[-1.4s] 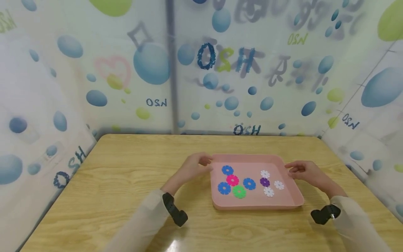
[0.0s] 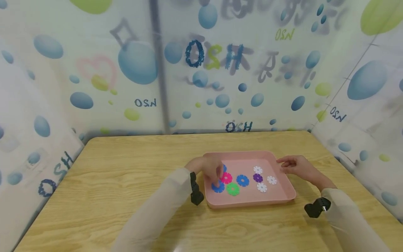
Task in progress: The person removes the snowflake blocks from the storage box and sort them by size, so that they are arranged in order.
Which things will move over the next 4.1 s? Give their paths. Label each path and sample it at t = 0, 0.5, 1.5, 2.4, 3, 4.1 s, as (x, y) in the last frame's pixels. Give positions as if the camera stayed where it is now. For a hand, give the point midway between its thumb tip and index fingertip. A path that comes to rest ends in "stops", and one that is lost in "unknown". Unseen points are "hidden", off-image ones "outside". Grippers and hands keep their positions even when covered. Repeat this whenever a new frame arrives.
large blue snowflake block: (218, 186) (219, 186) (219, 183) (192, 179) (191, 182) (190, 183)
left hand: (216, 182) (216, 185) (216, 180) (188, 175) (187, 179) (204, 167)

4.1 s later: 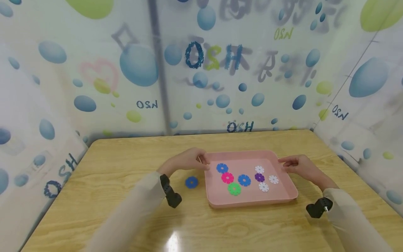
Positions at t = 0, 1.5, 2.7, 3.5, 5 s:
large pink snowflake block: (227, 178) (229, 178) (226, 175) (191, 173) (177, 183)
left hand: (205, 167) (226, 178) (223, 171) (188, 168) (175, 180)

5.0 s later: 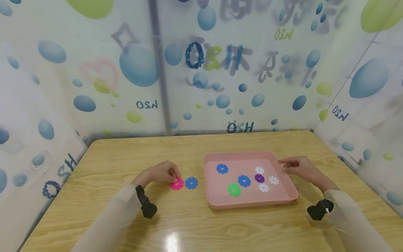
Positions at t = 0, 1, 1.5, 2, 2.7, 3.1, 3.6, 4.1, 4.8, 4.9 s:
large green snowflake block: (234, 190) (234, 190) (235, 190) (235, 189) (234, 182) (211, 172) (169, 180) (163, 183) stops
left hand: (174, 180) (232, 181) (231, 188) (231, 188) (230, 177) (208, 168) (165, 175) (158, 179) stops

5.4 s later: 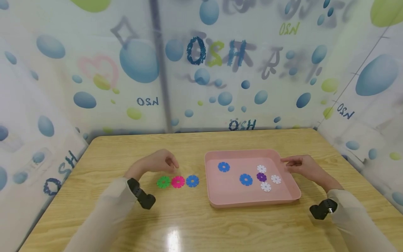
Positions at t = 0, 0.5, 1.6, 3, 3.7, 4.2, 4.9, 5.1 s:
large blue snowflake block: (224, 167) (224, 167) (224, 166) (205, 164) (151, 177) (148, 181) stops
left hand: (172, 170) (213, 165) (220, 167) (201, 161) (148, 174) (146, 178) stops

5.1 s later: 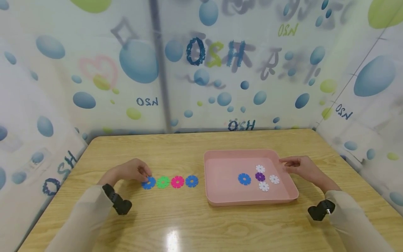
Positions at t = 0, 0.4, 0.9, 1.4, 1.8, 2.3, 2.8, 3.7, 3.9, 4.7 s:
large blue snowflake block: (244, 179) (244, 179) (244, 179) (244, 179) (244, 179) (244, 179) (245, 181) (241, 178) (239, 177) (218, 171)
left hand: (145, 179) (160, 168) (193, 165) (219, 168) (233, 172) (242, 178) (242, 179) (238, 176) (236, 175) (215, 167)

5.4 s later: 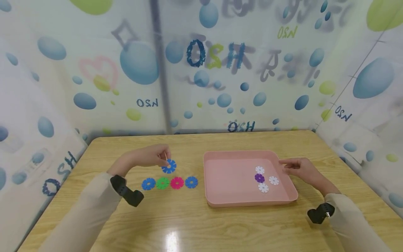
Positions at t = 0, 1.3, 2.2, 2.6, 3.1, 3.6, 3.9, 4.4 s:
large blue snowflake block: (169, 167) (133, 184) stops
left hand: (166, 163) (130, 181) (138, 174) (169, 166) (214, 168) (239, 177) (251, 181) (260, 184)

